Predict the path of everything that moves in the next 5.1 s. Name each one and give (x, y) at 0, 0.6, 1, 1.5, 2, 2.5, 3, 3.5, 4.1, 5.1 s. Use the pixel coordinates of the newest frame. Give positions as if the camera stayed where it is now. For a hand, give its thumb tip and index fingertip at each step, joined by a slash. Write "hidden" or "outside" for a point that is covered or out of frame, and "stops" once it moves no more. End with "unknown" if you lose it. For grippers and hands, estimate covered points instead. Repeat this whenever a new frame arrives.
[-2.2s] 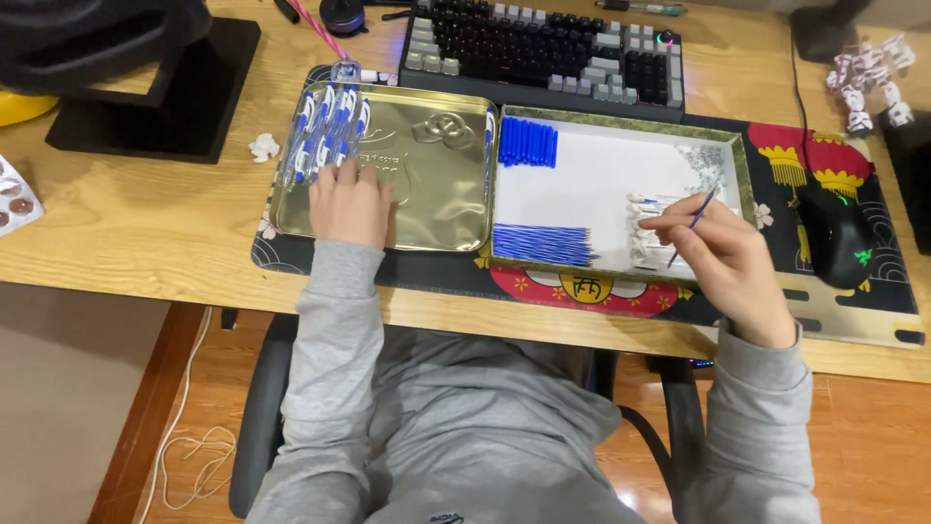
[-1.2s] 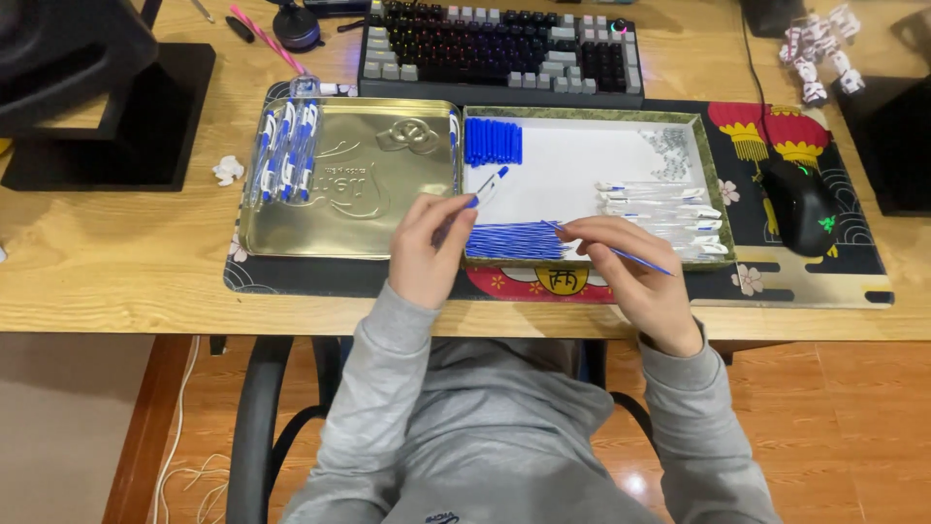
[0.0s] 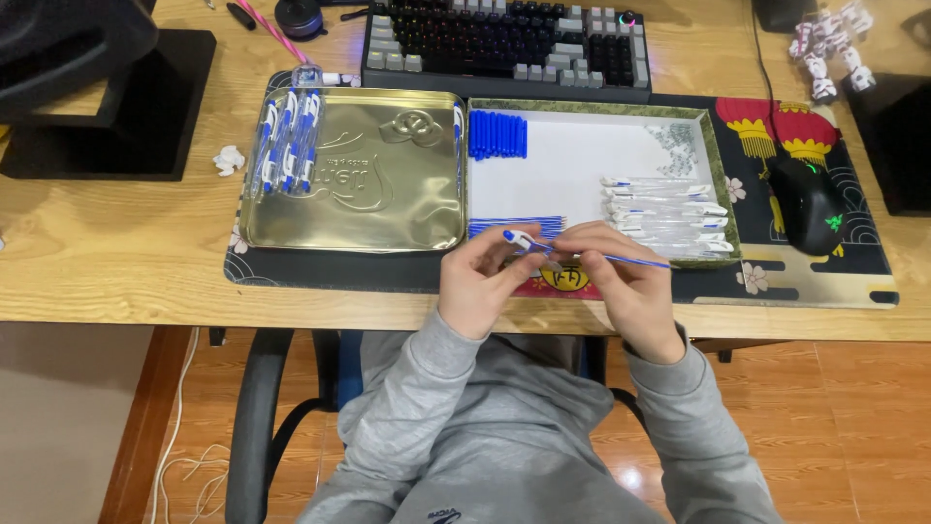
blue ink refill: (611, 258) (644, 233) (663, 239) (584, 122) (491, 92) (494, 107) (586, 196) (605, 242) (615, 190) (684, 155)
clear pen with white clip: (532, 247) (553, 274) (565, 282) (564, 296) (566, 298) (576, 296) (555, 289) (524, 234) (566, 187) (669, 134)
blue pen plunger: hidden (570, 233) (596, 253) (529, 145) (511, 132) (515, 135) (520, 139) (520, 139) (520, 139) hidden
blue ink refill: hidden hidden hidden hidden hidden hidden hidden hidden (543, 226) (557, 198)
left hand: (547, 260)/(536, 232) (568, 280)/(555, 249) (579, 298)/(563, 273) (575, 296)/(573, 270) (577, 307)/(577, 283) (580, 313)/(585, 291) (561, 284)/(562, 237) (498, 224)/(478, 187) (537, 253)/(533, 244) (509, 234)/(507, 230)
right hand: (581, 248)/(554, 246) (629, 231)/(599, 209) (610, 234)/(600, 230) (543, 146)/(534, 132) (484, 108)/(488, 105) (479, 130)/(483, 116) (554, 202)/(542, 212) (572, 267)/(552, 229) (554, 195)/(551, 188) (624, 152)/(643, 186)

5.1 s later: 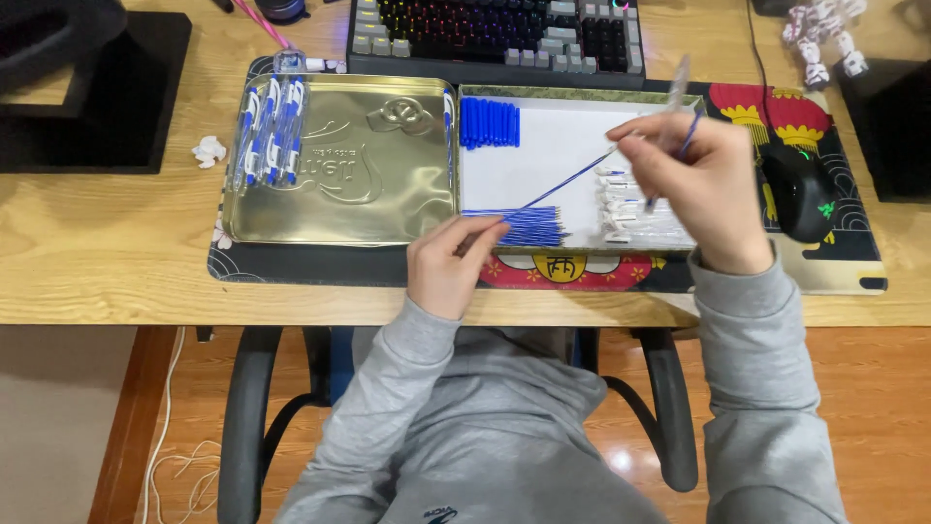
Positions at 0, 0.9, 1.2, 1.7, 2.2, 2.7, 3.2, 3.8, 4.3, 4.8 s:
blue ink refill: (684, 146) (734, 87) (739, 150) (725, 177) (707, 170) (700, 187) (671, 239) (559, 279) (604, 249) (595, 227)
clear pen with white clip: (668, 124) (737, 91) (678, 179) (666, 183) (645, 176) hidden hidden hidden hidden hidden
clear pen with white clip: hidden hidden hidden hidden hidden (288, 141) (350, 184) (499, 223) (520, 247) (546, 254)
blue pen plunger: hidden hidden hidden hidden hidden hidden hidden (463, 214) (505, 238) (554, 234)
blue ink refill: (553, 191) (511, 209) (518, 206) (518, 206) hidden hidden hidden hidden hidden hidden
left hand: (503, 228)/(501, 223) (477, 210)/(466, 204) (498, 205)/(482, 189) (475, 190)/(465, 170) (320, 170)/(305, 160) (328, 177)/(317, 157) (356, 182)/(347, 178) (507, 233)/(484, 196) (532, 250)/(521, 226) (556, 269)/(538, 242)
right hand: (622, 142)/(641, 178) (716, 98)/(747, 121) (707, 182)/(704, 165) (701, 209)/(691, 196) (693, 184)/(719, 211) (687, 200)/(718, 230) (641, 238)/(614, 235) (535, 256)/(516, 235) (577, 242)/(539, 247) (564, 240)/(548, 226)

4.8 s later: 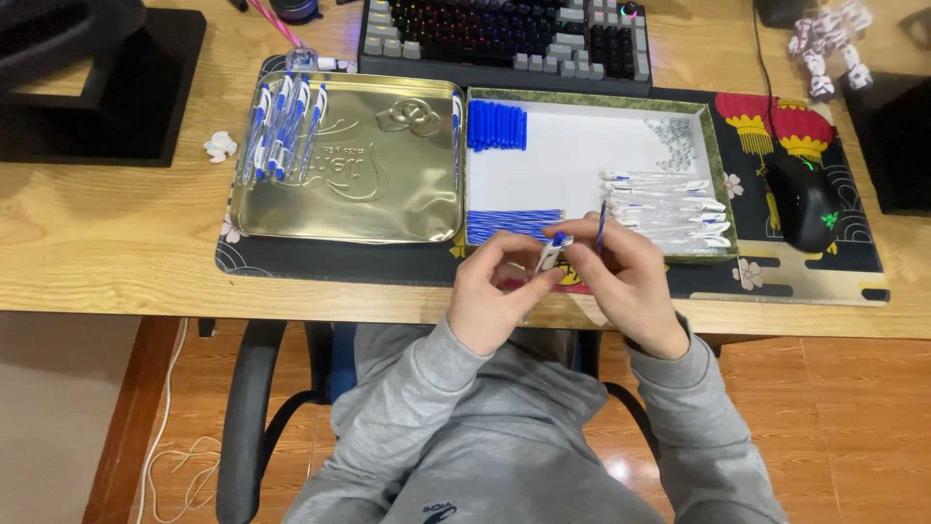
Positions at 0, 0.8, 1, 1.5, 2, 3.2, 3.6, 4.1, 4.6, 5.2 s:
blue ink refill: (601, 233) (605, 125) (534, 120) (499, 112) (507, 117) (624, 130) (698, 70) (595, 136) (686, 110) (703, 97)
clear pen with white clip: (551, 258) (561, 304) (559, 307) (561, 311) (564, 310) (568, 147) (622, 88) (581, 118) (687, 106) (700, 91)
blue pen plunger: (560, 239) (559, 128) (526, 133) (511, 133) (516, 135) (520, 136) (520, 136) hidden hidden hidden
blue ink refill: hidden hidden hidden hidden hidden (551, 160) (525, 178) (523, 167) (524, 197) (520, 217)
left hand: (561, 273)/(543, 246) (571, 292)/(577, 263) (571, 293)/(576, 265) (574, 301)/(579, 278) (578, 302)/(583, 279) (526, 194)/(521, 188) (518, 200)/(522, 186) (510, 189)/(520, 163) (512, 206)/(514, 200) (528, 211)/(514, 221)
right hand: (570, 245)/(554, 230) (568, 139)/(559, 119) (529, 138)/(521, 125) (510, 128)/(505, 131) (515, 136)/(509, 123) (564, 153)/(559, 133) (636, 76)/(633, 71) (539, 144)/(539, 143) (690, 130)/(704, 140) (680, 105)/(715, 137)

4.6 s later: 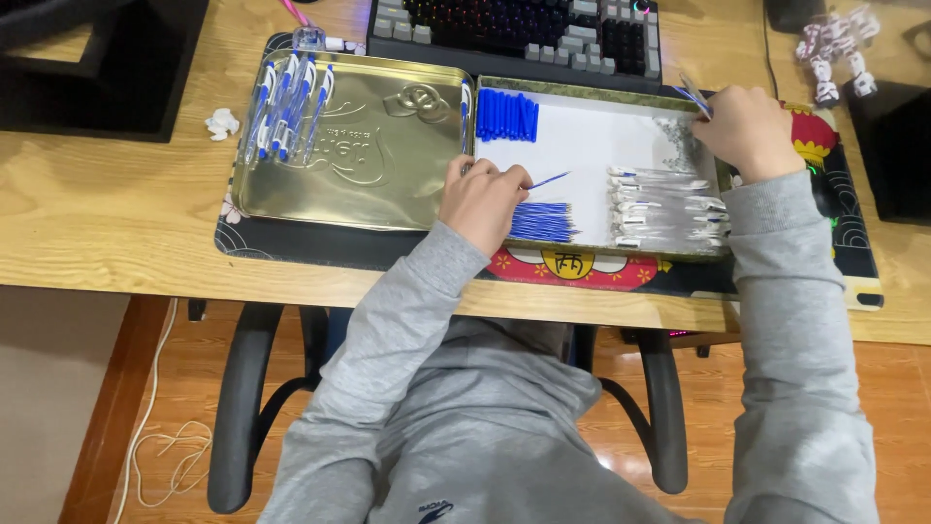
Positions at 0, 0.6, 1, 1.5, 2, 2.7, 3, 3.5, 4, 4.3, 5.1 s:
blue ink refill: (698, 103) (718, 90) (742, 91) (712, 138) (694, 168) (688, 153) (684, 151) (695, 141) (695, 145) (669, 198) (617, 264)
clear pen with white clip: (700, 99) (716, 84) (724, 87) (693, 143) (684, 177) (669, 174) (664, 170) (664, 170) (664, 170) hidden hidden
clear pen with white clip: (319, 111) (319, 111) (319, 111) (319, 111) (319, 111) (319, 111) (319, 111) (326, 113) (391, 112) (534, 190) (544, 197)
blue pen plunger: hidden hidden hidden hidden hidden hidden hidden hidden (414, 65) (570, 160) (553, 164)
blue ink refill: (535, 185) (531, 204) (536, 204) hidden hidden hidden hidden hidden hidden hidden hidden
left hand: (522, 193)/(524, 187) (539, 198)/(524, 209) (536, 195)/(526, 200) (537, 196)/(528, 199) (537, 194)/(530, 201) (535, 194)/(531, 188) (419, 135)/(409, 125) (348, 146)/(338, 143) (379, 144)/(372, 92) (523, 213)/(529, 185) (541, 216)/(532, 189)
right hand: (701, 124)/(714, 134) (694, 97)/(727, 131) (726, 101)/(709, 83) (681, 149)/(676, 142) (675, 185)/(664, 180) (665, 161)/(696, 186) (665, 164)/(674, 173) (674, 152)/(677, 153) (677, 148)/(677, 181) (641, 190)/(605, 182) (587, 243)/(565, 224)

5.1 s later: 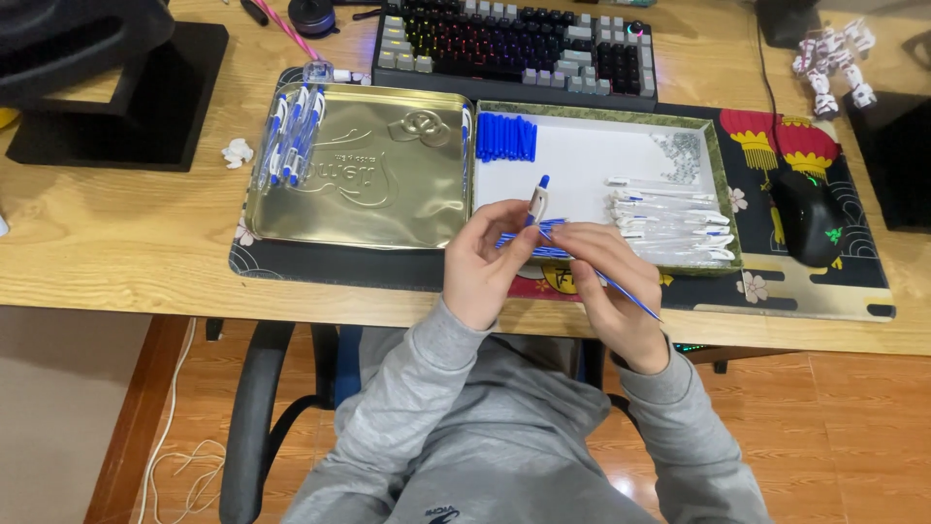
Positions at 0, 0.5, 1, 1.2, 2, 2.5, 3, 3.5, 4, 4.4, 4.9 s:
blue ink refill: (604, 277) (586, 274) (616, 263) (620, 260) (634, 272) (692, 249) (536, 133) (501, 131) (501, 127) (549, 121) (596, 204)
clear pen with white clip: (534, 214) (530, 216) (536, 244) (543, 248) (573, 272) (575, 307) (575, 307) (586, 302) (589, 301) (578, 302) (533, 203)
blue pen plunger: (544, 182) (531, 191) (532, 237) (538, 239) (590, 257) (629, 220) (535, 128) (519, 136) (525, 139) stops
left hand: (533, 232)/(525, 206) (533, 233)/(528, 210) (559, 257)/(550, 233) (557, 260)/(546, 241) (583, 288)/(573, 263) (584, 311)/(586, 290) (584, 312)/(589, 292) (586, 315)/(591, 297) (590, 323)/(595, 308) (579, 314)/(588, 298) (519, 202)/(513, 177)
right hand: (574, 257)/(553, 239) (557, 252)/(545, 234) (578, 249)/(556, 241) (579, 247)/(557, 245) (580, 262)/(580, 247) (626, 215)/(619, 206) (531, 144)/(526, 136) (504, 147)/(497, 131) (497, 140)/(498, 129) (531, 126)/(536, 131) (564, 226)/(537, 207)

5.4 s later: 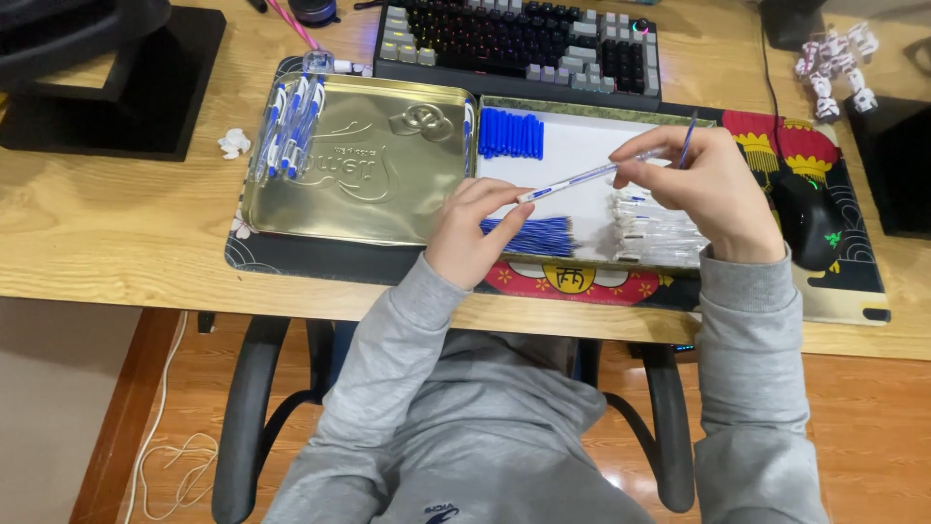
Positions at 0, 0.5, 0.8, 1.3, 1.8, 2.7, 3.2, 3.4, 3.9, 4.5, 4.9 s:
blue ink refill: (684, 146) (713, 93) (727, 96) (724, 102) (698, 130) (717, 219) (750, 178) (720, 196) (700, 210) (678, 224) (697, 229)
clear pen with white clip: (589, 176) (634, 90) (674, 94) (697, 98) (699, 130) (681, 213) (678, 199) hidden hidden hidden hidden
clear pen with white clip: hidden hidden hidden hidden (312, 120) (312, 120) (312, 120) (312, 120) (324, 145) (435, 143) (607, 241)
blue ink refill: (567, 183) (543, 181) (547, 178) (550, 182) (521, 221) (527, 217) (527, 217) hidden hidden hidden hidden
small metal spring: hidden hidden (584, 147) (646, 101) hidden hidden hidden hidden hidden hidden hidden
left hand: (528, 209)/(531, 194) (529, 213)/(528, 209) (525, 211)/(524, 200) (519, 209)/(521, 189) (497, 218)/(492, 219) (511, 224)/(501, 212) (418, 189)/(409, 167) (356, 183)/(321, 160) (344, 184)/(319, 168) (401, 199)/(402, 184) (538, 274)/(550, 255)
right hand: (618, 168)/(610, 164) (636, 91)/(630, 83) (670, 76)/(654, 83) (651, 98)/(680, 138) (693, 147)/(719, 166) (696, 245)/(685, 239) (736, 190)/(717, 211) (701, 198)/(677, 209) (683, 212)/(646, 211) (657, 220)/(622, 234) (653, 223)/(642, 211)

